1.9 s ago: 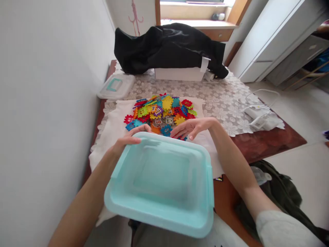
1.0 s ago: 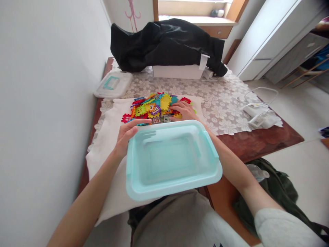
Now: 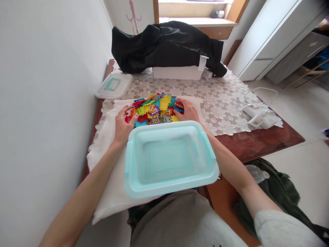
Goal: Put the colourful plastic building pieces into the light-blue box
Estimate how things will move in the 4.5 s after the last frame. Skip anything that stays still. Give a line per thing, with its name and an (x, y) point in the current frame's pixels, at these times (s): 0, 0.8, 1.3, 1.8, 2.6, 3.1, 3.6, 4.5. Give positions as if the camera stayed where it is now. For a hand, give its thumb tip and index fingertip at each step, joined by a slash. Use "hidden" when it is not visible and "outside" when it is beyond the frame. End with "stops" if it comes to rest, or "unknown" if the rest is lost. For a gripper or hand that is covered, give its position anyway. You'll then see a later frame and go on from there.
red window building piece: hidden hidden hidden (193, 114) (175, 148) stops
blue window building piece: hidden (179, 107) (180, 105) (197, 107) (184, 166) stops
left hand: (137, 114)/(132, 107) (135, 112)/(133, 108) (137, 115)/(134, 109) (138, 116)/(137, 112) (139, 116)/(136, 112) (140, 117)/(138, 114) (134, 114)/(124, 110) (133, 121)/(124, 111)
right hand: (175, 111)/(175, 101) (175, 107)/(176, 104) (175, 106)/(177, 104) (195, 99)/(186, 101) (172, 109)/(173, 102) (173, 112)/(172, 109) stops

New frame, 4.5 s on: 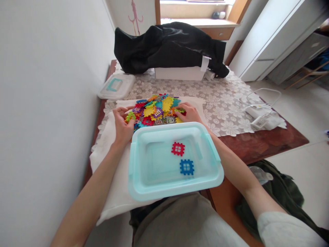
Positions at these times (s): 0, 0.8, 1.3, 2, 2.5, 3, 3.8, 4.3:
white cloth: (107, 141) (107, 141) (107, 141) (107, 141) (107, 141) (107, 141) (113, 153) (114, 156)
green and orange building pieces: (130, 117) (123, 117) (122, 118) (133, 122) (152, 142) (156, 173) stops
left hand: (136, 122)/(127, 112) (128, 125)/(121, 114) (127, 121)/(115, 113) (133, 123)/(126, 117) (147, 143)/(151, 138) (129, 103)/(132, 107) (115, 185)/(106, 178) (107, 201)/(95, 203)

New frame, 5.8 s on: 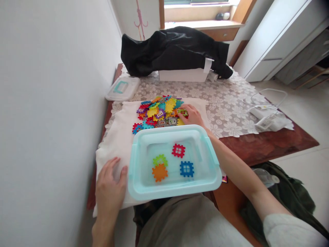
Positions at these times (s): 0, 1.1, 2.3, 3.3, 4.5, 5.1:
white cloth: (117, 143) (119, 146) (113, 145) (105, 141) stops
left hand: (124, 166)/(120, 158) (113, 170)/(99, 168) (95, 173)/(89, 177) (120, 106)/(124, 106) (154, 124)/(154, 116) (158, 128)/(157, 118)

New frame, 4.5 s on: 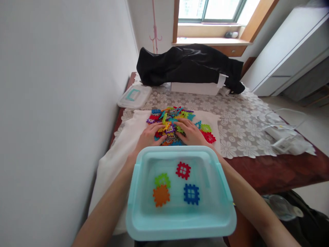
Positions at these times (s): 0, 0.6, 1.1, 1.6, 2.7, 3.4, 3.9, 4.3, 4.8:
yellow building piece: hidden hidden (161, 129) (158, 124) (166, 177) stops
teal and green building pieces: hidden hidden (180, 127) (186, 127) (185, 169) stops
yellow building pieces: hidden hidden hidden hidden hidden (186, 130) (187, 127) (182, 129) (181, 135)
left hand: (165, 135)/(165, 127) (170, 141)/(169, 129) (163, 132)/(160, 122) (157, 124)/(150, 121) (158, 135)/(161, 142) (164, 137)/(161, 125) (163, 134)/(161, 127) (165, 139)/(168, 127) (166, 138)/(170, 135)
right hand: (177, 132)/(172, 124) (179, 134)/(179, 131) (176, 132)/(176, 126) (182, 128)/(182, 127) (199, 130)/(188, 132) (182, 130)/(182, 122) (185, 128)/(182, 123) (182, 130)/(176, 123) (180, 135)/(171, 132)

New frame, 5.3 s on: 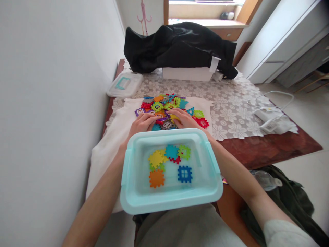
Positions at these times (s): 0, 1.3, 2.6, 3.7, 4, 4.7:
red and purple building pieces: (159, 121) (146, 112) (152, 154) stops
yellow building pieces: (174, 118) (176, 115) (181, 153) stops
left hand: (156, 122)/(161, 118) (143, 112)/(140, 108) (159, 126)/(157, 115) (156, 126)/(157, 117) (157, 124)/(157, 119) (155, 122)/(154, 116)
right hand: (174, 119)/(165, 114) (175, 116)/(173, 110) (169, 124)/(168, 111) (170, 125)/(168, 115) (169, 126)/(167, 118) (168, 125)/(167, 120)

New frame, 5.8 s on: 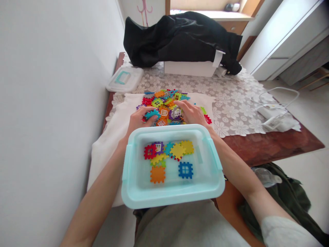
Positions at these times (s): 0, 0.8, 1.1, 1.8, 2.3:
teal and grey building pieces: (152, 115) (153, 116) (152, 113) (154, 138) (159, 153)
green and grey building pieces: (176, 113) (178, 113) (179, 110) (190, 131) (189, 160)
left hand: (157, 117)/(156, 111) (157, 118)/(158, 111) (155, 115)/(152, 109) (151, 143)/(153, 133) (157, 117)/(156, 109)
right hand: (182, 112)/(172, 105) (173, 116)/(172, 115) (176, 111)/(176, 107) (189, 128)/(185, 124) (172, 116)/(171, 104)

